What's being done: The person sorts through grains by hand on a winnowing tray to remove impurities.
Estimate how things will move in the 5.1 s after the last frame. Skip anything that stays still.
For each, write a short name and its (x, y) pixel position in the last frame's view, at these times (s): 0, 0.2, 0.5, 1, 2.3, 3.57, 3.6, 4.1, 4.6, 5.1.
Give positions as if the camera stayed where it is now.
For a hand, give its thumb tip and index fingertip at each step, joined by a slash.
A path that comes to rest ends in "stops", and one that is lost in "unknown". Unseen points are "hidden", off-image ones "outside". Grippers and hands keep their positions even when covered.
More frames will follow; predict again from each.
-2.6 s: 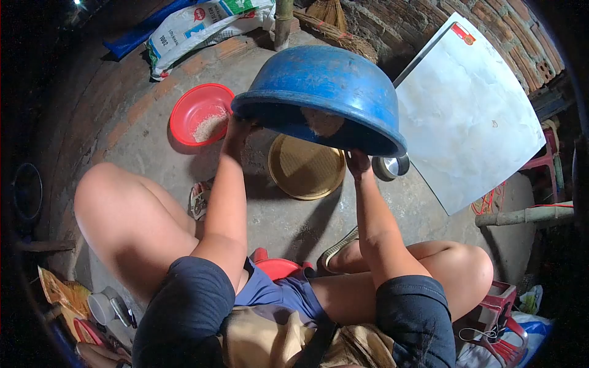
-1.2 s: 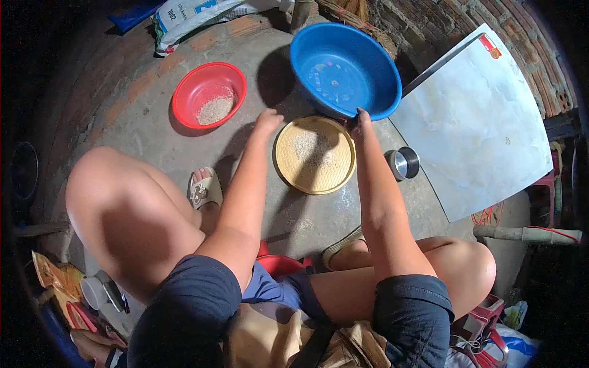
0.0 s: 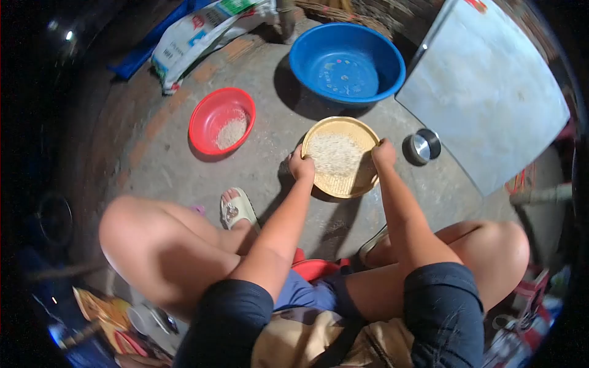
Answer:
round woven winnowing tray: (341, 157) (310, 159) (335, 160) (325, 160) (342, 160) (311, 164) stops
left hand: (303, 155)/(297, 145) (270, 158)/(270, 150) (296, 159)/(294, 150) (287, 158)/(283, 150) (301, 152)/(297, 146) (324, 161)/(319, 146) (327, 162)/(322, 146) (338, 151)/(334, 136) (324, 180)/(319, 179) (304, 112)/(304, 123)
right hand: (375, 147)/(376, 144) (350, 146)/(351, 140) (372, 145)/(375, 143) (364, 145)/(367, 147) (376, 146)/(379, 153) (350, 148)/(354, 153) (350, 148)/(354, 153) (350, 148)/(352, 150) (349, 150)/(353, 152) (301, 130)/(296, 134)

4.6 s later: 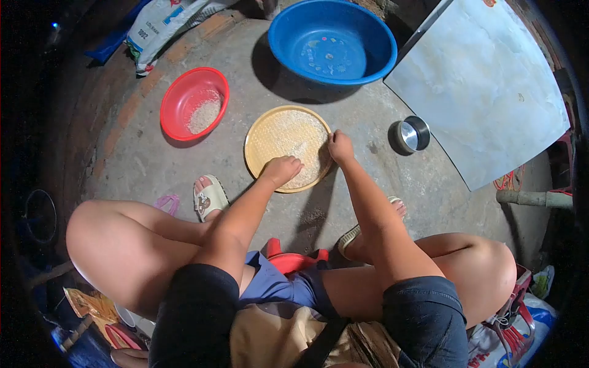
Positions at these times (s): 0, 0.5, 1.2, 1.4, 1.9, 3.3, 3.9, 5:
round woven winnowing tray: (289, 149) (290, 149) (290, 149) (290, 149) (290, 149) (293, 156) (347, 33) (541, 199)
left hand: (302, 168)/(296, 167) (278, 96)/(278, 109) (255, 73)/(266, 85) (258, 90)/(266, 95) (301, 149)/(300, 131) (253, 144)/(248, 141) outside (554, 123)/(551, 127)
right hand: (330, 135)/(334, 137) (276, 115)/(271, 119) (277, 105)/(269, 103) (290, 112)/(290, 116) (350, 128)/(351, 130) (327, 149)/(336, 147) (440, 48)/(425, 60) (553, 251)/(551, 232)

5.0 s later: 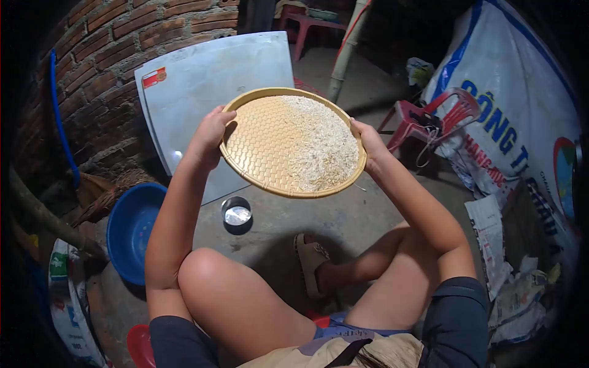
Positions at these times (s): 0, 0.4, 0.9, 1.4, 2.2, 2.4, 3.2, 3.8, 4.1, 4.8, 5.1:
round woven winnowing tray: (292, 143) (287, 159) (172, 316) outside (215, 312) (204, 318) (254, 291) (253, 302) (312, 267) (395, 281) (431, 263)
left hand: (234, 113)/(240, 112) (184, 118)/(207, 117) (61, 303)/(77, 287) unknown
right hand: (350, 119)/(333, 121) (374, 118)/(350, 122) (265, 172)/(229, 188) (155, 328)/(133, 344) (262, 216)/(243, 224) (243, 236)/(227, 240) (295, 232)/(280, 221) (296, 247)/(285, 231) (351, 219)/(338, 207) (461, 224)/(447, 212) (484, 169)/(478, 164)

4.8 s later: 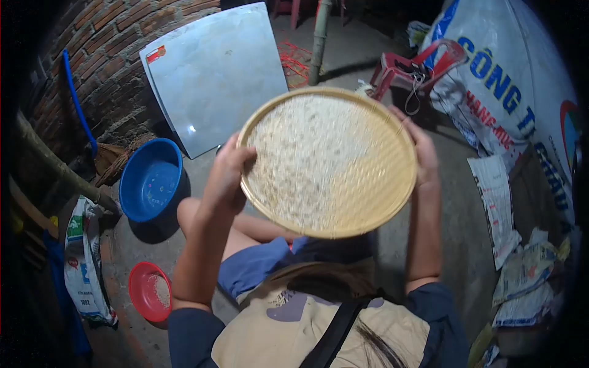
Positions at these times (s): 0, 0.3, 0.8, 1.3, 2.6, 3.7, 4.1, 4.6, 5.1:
round woven winnowing tray: (327, 162) (327, 115) (331, 81) (334, 81) (327, 89) (274, 82) (256, 91) (218, 103) (216, 107)
left hand: (252, 149)/(260, 135) (234, 90)/(246, 84) (283, 64)/(286, 61) (296, 68)/(294, 66) (287, 78)/(287, 75) (210, 75)/(215, 80) (202, 90)/(210, 93) (176, 107)/(179, 104) (175, 121)/(178, 123)
right hand: (406, 120)/(389, 110) (454, 93)/(448, 89) (425, 80)/(426, 80) (409, 75)/(418, 73) (365, 80)/(356, 80) (324, 55)/(307, 61) (310, 66)/(298, 72) (254, 72)/(252, 79) (241, 74)/(238, 83)

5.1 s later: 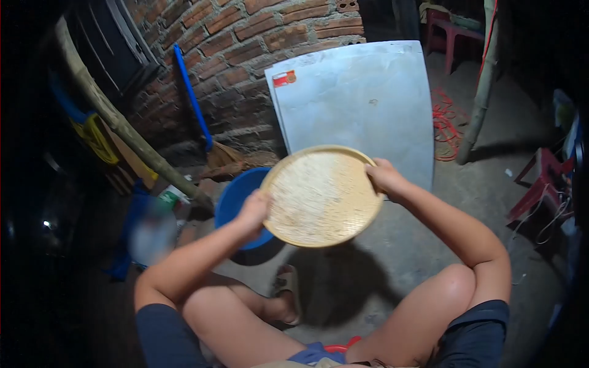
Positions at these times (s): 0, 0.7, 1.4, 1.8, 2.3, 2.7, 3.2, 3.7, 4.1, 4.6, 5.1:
round woven winnowing tray: (321, 196) (295, 207) (314, 208) (323, 214) (310, 209) (313, 209) (311, 208) (323, 200) (333, 210) (312, 210) (291, 204)
left hand: (269, 193)/(275, 193) (259, 194)/(269, 194) (261, 197)/(266, 196) (270, 201)/(274, 199) (264, 193)/(271, 194) (266, 188)/(276, 187) (262, 191)/(274, 190) (266, 185)/(276, 182) (279, 187)/(287, 183) (242, 195)/(251, 191) (241, 192)/(248, 189)
right hand: (364, 164)/(358, 172) (338, 185)/(336, 190) (361, 176)/(358, 185) (371, 189)/(367, 192) (364, 185)/(361, 186) (365, 188)/(358, 189) (365, 187)/(356, 187) (378, 178)/(373, 179) (392, 191)/(387, 191) (374, 182)/(364, 184) (345, 184)/(336, 183)

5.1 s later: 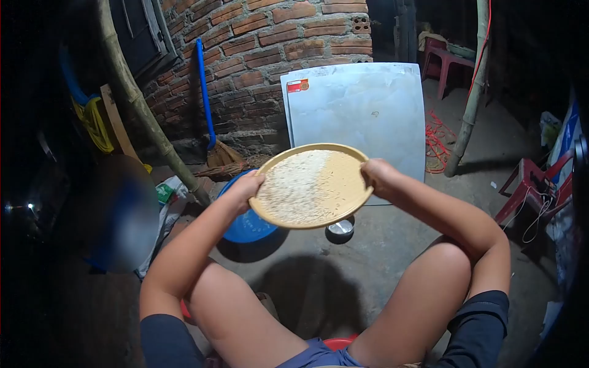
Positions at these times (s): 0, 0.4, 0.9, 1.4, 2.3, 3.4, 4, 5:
round woven winnowing tray: (311, 186) (313, 197) (302, 199) (256, 215) (241, 213) (324, 274) stops
left hand: (264, 173)/(269, 172) (269, 186)/(274, 184) (263, 187)/(270, 186) (209, 216)/(213, 214) (200, 207)/(203, 206) (296, 265)/(292, 262) (326, 273)/(324, 273) (324, 271)/(323, 261)
right hand: (361, 169)/(353, 169) (357, 178)/(353, 182) (345, 178)/(340, 178) (297, 172)/(293, 180) (280, 191)/(278, 196) (355, 264)/(357, 263) (340, 265)/(344, 261) (352, 256)/(349, 258)

